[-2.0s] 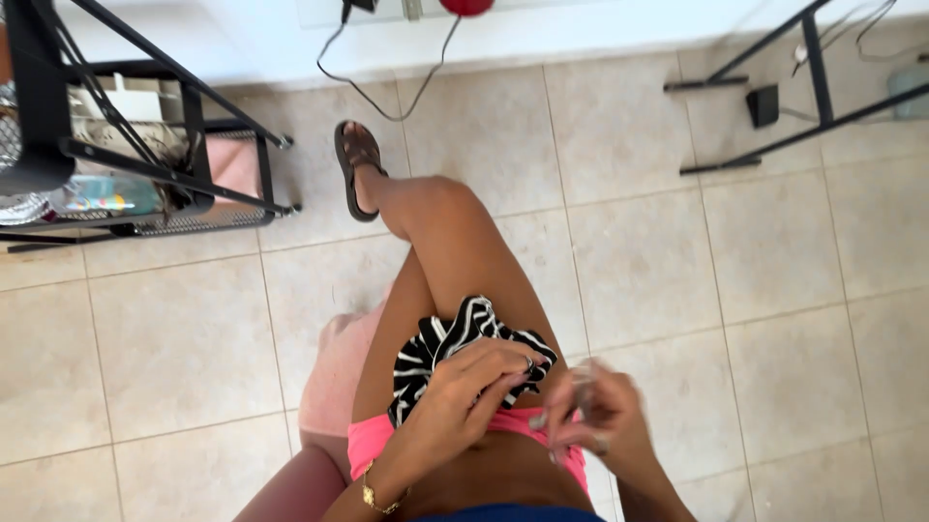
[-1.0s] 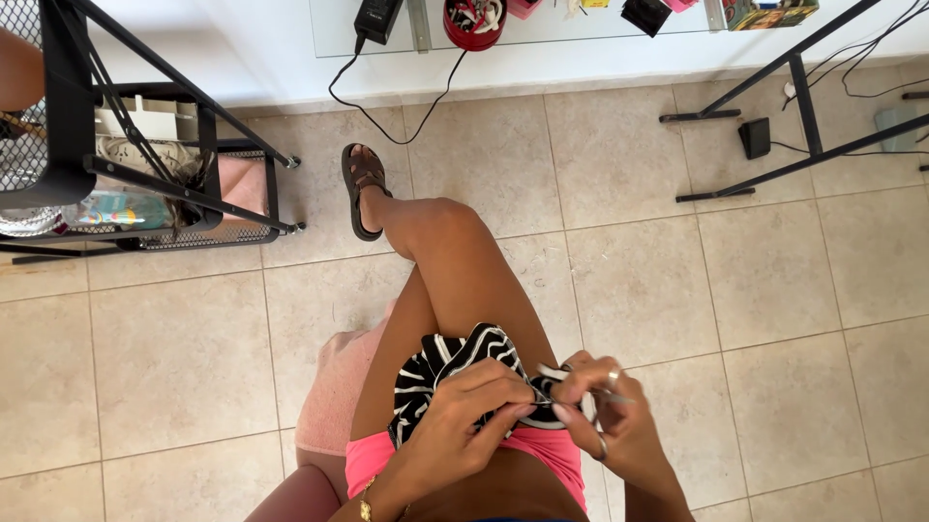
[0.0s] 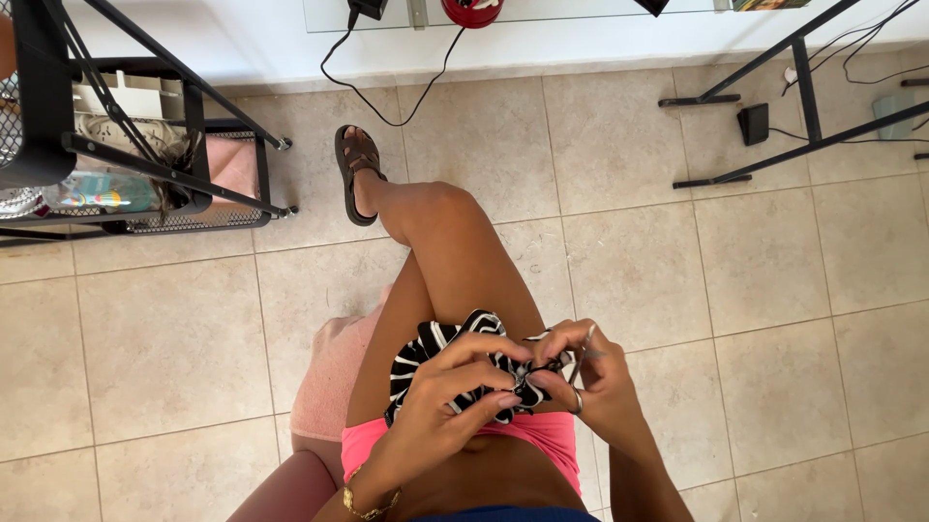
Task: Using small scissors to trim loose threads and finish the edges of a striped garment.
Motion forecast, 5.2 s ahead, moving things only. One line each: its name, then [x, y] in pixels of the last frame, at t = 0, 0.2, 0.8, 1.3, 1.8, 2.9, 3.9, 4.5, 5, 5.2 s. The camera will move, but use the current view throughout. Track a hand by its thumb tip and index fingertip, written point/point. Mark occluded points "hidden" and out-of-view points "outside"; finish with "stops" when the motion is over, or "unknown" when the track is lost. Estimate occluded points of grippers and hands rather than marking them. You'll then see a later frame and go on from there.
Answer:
small metal scissors: [576, 368] [572, 355] [539, 419] stops
left hand: [512, 388]/[519, 401] [514, 374]/[519, 389] [498, 362]/[512, 364] [500, 370]/[514, 372] [507, 373]/[520, 378] [515, 377]/[527, 380] [504, 367]/[519, 374] stops
right hand: [533, 374]/[550, 358] [531, 362]/[544, 343] [523, 485]/[512, 421] [523, 476]/[514, 422] [521, 473]/[513, 427] [518, 460]/[519, 423] [519, 456]/[515, 426] [515, 458]/[516, 425] [509, 444]/[519, 426] [531, 463]/[516, 431]

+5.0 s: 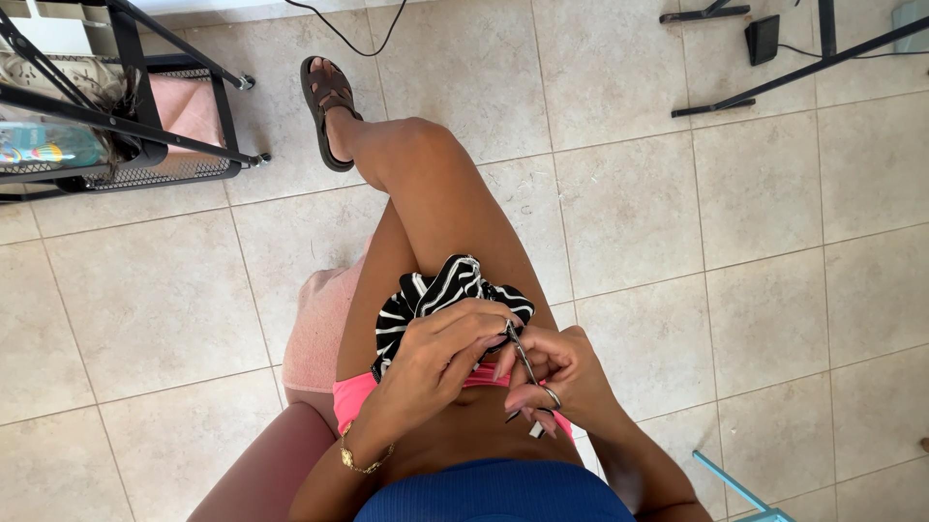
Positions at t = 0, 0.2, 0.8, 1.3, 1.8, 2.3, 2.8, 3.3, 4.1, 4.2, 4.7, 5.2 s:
small metal scissors: [527, 364] [530, 372] [537, 364] [579, 317] [587, 353] [589, 366] [573, 339] [575, 270] [513, 370] [514, 369] [517, 372] [523, 377]
left hand: [489, 333]/[510, 326] [488, 331]/[509, 330] [485, 330]/[513, 336] [500, 338]/[519, 343] [505, 338]/[515, 343] [514, 365]/[523, 359] [505, 354]/[501, 358] [490, 320]/[504, 323] [478, 319]/[499, 328] [476, 321]/[499, 329] [486, 330]/[496, 333] [490, 333]/[502, 336]
right hand: [498, 401]/[508, 381] [520, 422]/[504, 387] [518, 400]/[517, 378] [530, 335]/[525, 288] [529, 355]/[550, 342] [533, 354]/[553, 348] [521, 340]/[536, 327] [536, 291]/[540, 239] [507, 445]/[466, 373] [511, 450]/[469, 372] [506, 441]/[473, 376] [498, 434]/[481, 387]

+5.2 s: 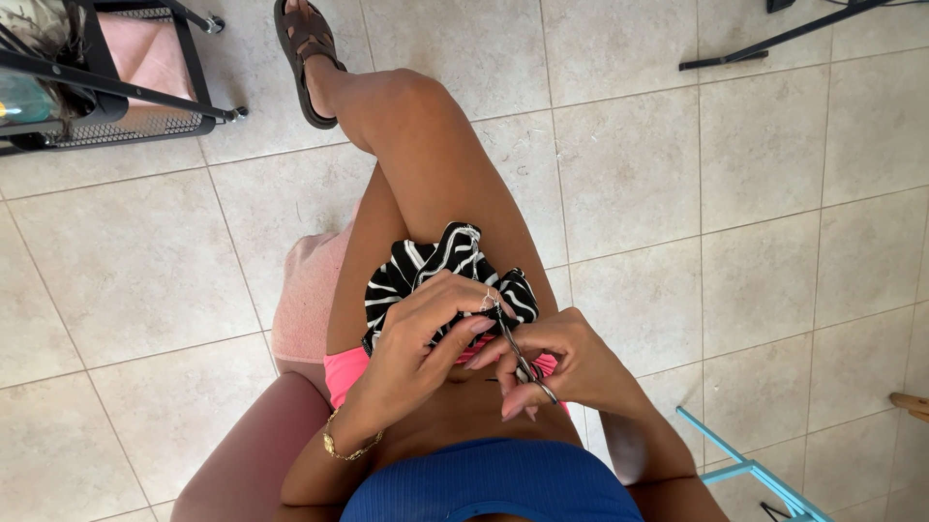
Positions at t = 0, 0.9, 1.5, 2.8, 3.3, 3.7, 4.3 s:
right hand: [494, 419]/[476, 370] [500, 423]/[477, 372] [493, 395]/[489, 363] [498, 404]/[498, 383] [522, 429]/[489, 390] [520, 424]/[490, 386] [488, 406]/[496, 385]

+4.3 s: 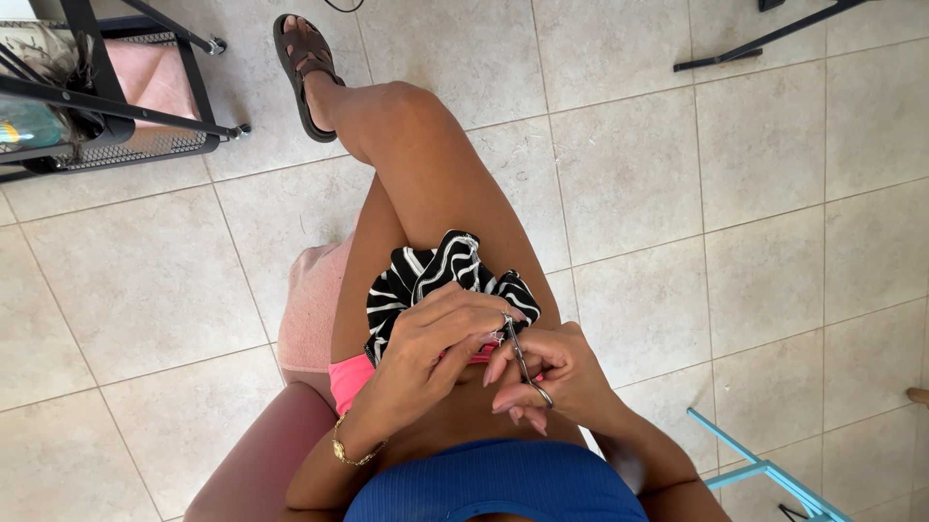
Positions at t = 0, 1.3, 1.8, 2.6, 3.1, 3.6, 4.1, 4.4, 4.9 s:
small metal scissors: [523, 364] [573, 309] [575, 301] [523, 358] stops
right hand: [485, 407]/[493, 386] [513, 315]/[537, 293] [516, 310]/[542, 292] [519, 432]/[504, 386] [510, 434]/[498, 383] [510, 435]/[494, 385] [512, 434]/[496, 385] [508, 429]/[495, 383] [494, 409]/[502, 396]

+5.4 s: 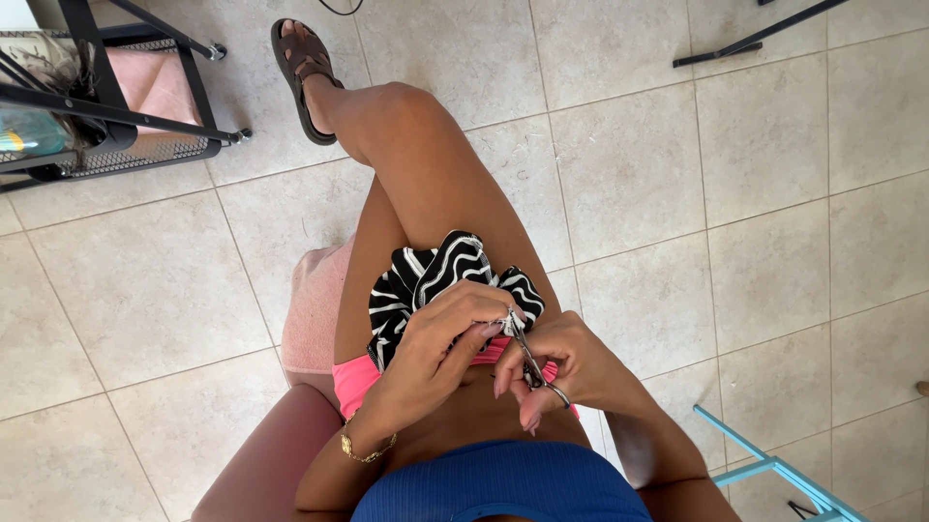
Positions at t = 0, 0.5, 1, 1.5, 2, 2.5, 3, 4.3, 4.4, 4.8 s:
black and white striped garment: [450, 290] [451, 291] [433, 301] [436, 301] [437, 322] [444, 309] [445, 304] [445, 286] stops
small metal scissors: [530, 361] [536, 361] [619, 305] [572, 311] [599, 353] [573, 350] [536, 272] [529, 355] [522, 353] [517, 359]
left hand: [490, 318]/[509, 324] [493, 325]/[515, 327] [495, 312]/[515, 315] [496, 317]/[505, 320] [542, 376]/[540, 366] [495, 342]/[501, 341] [481, 311]/[498, 316] [466, 287]/[491, 299] [467, 289]/[488, 301] [471, 295]/[488, 308]
right hand: [515, 425]/[504, 396] [523, 421]/[510, 396] [569, 321]/[562, 298] [519, 315]/[534, 308] [532, 359]/[541, 350] [506, 344]/[512, 344] [498, 284]/[500, 276] [517, 427]/[490, 374] [513, 414]/[482, 357] [513, 419]/[473, 356]

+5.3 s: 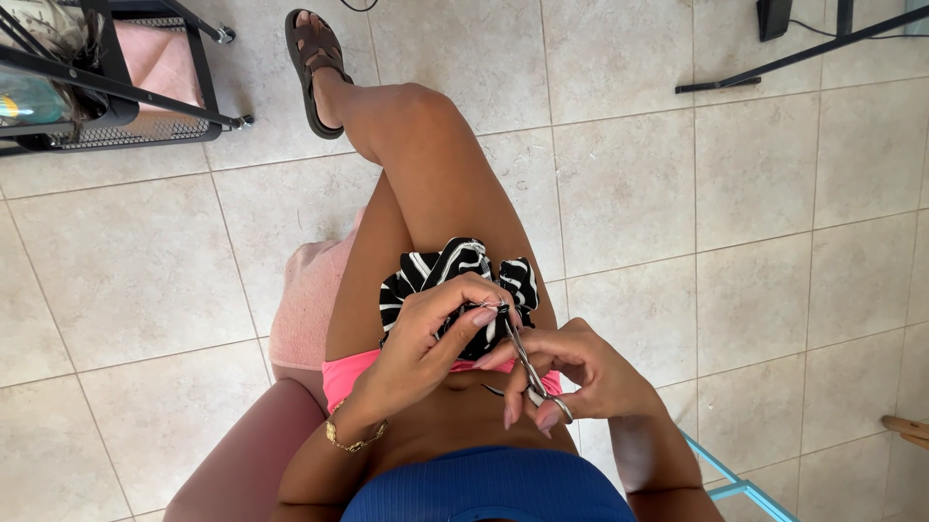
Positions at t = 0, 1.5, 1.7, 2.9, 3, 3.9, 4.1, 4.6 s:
black and white striped garment: [457, 294] [460, 297] [461, 297] [456, 313] [455, 310] stops
small metal scissors: [528, 368] [532, 369] [531, 370] [584, 305] [564, 304] [561, 322] [578, 326] [571, 328]
left hand: [487, 305]/[501, 322] [492, 316]/[505, 327] [491, 316]/[504, 327] [519, 334]/[537, 334] [512, 329]/[528, 333] [517, 332]/[518, 340] [516, 338]/[522, 347] [537, 357]/[519, 331]
right hand: [528, 429]/[483, 365] [531, 420]/[486, 366] [528, 419]/[486, 365] [544, 325]/[548, 286] [532, 328]/[536, 285] [523, 335]/[530, 319] [539, 335]/[550, 320] [534, 339]/[537, 325]

